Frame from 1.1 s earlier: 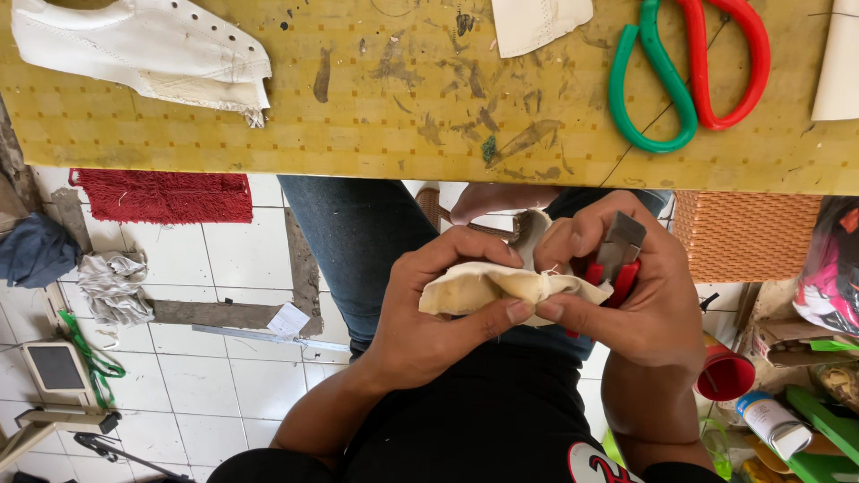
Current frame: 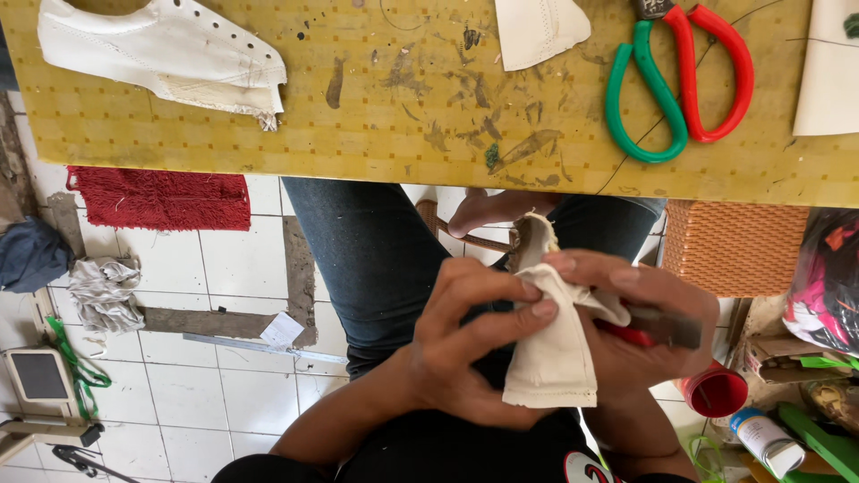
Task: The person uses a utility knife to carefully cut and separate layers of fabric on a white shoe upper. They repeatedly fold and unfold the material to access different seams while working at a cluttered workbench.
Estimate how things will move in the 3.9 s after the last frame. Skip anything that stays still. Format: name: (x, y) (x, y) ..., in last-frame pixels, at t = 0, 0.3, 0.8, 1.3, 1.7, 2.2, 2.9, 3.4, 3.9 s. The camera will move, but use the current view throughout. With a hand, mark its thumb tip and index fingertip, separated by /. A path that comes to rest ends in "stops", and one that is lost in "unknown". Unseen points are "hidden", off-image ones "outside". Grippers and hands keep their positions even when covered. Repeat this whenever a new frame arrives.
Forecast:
white shoe tongue and toe piece: (552, 329) (540, 317) (533, 313) (539, 266) (569, 133) outside outside outside outside
red utility knife: (644, 329) (624, 343) (642, 289) (670, 328) (805, 166) outside outside outside outside
left hand: (560, 393)/(545, 310) (514, 314)/(509, 300) (493, 295)/(487, 285) (525, 293)/(510, 274) (525, 104)/(536, 76) outside outside outside outside
right hand: (555, 308)/(633, 286) (523, 317)/(568, 298) (565, 287)/(598, 268) (549, 286)/(619, 272) (589, 113)/(655, 77) outside outside outside outside

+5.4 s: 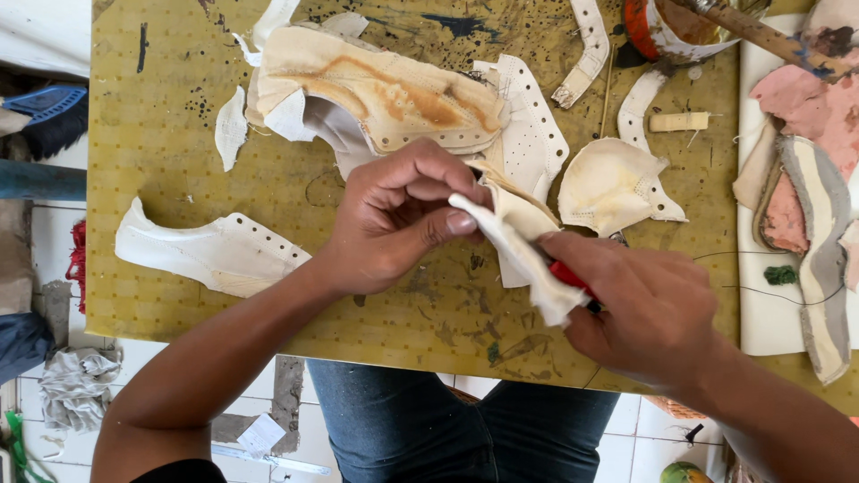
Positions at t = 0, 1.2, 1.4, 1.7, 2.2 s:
white shoe tongue and toe piece: (521, 241) (521, 213) (523, 214) (520, 221) (517, 212)
red utility knife: (569, 276) (557, 256) (559, 256) (557, 251) (560, 261)
left hand: (475, 219)/(477, 198) (489, 234)/(496, 213) (491, 233)/(496, 210) (494, 230)/(497, 214) (488, 228)/(488, 213)
right hand: (552, 273)/(549, 249) (538, 262)/(542, 190) (537, 262)/(542, 193) (554, 253)/(535, 195) (539, 270)/(540, 198)

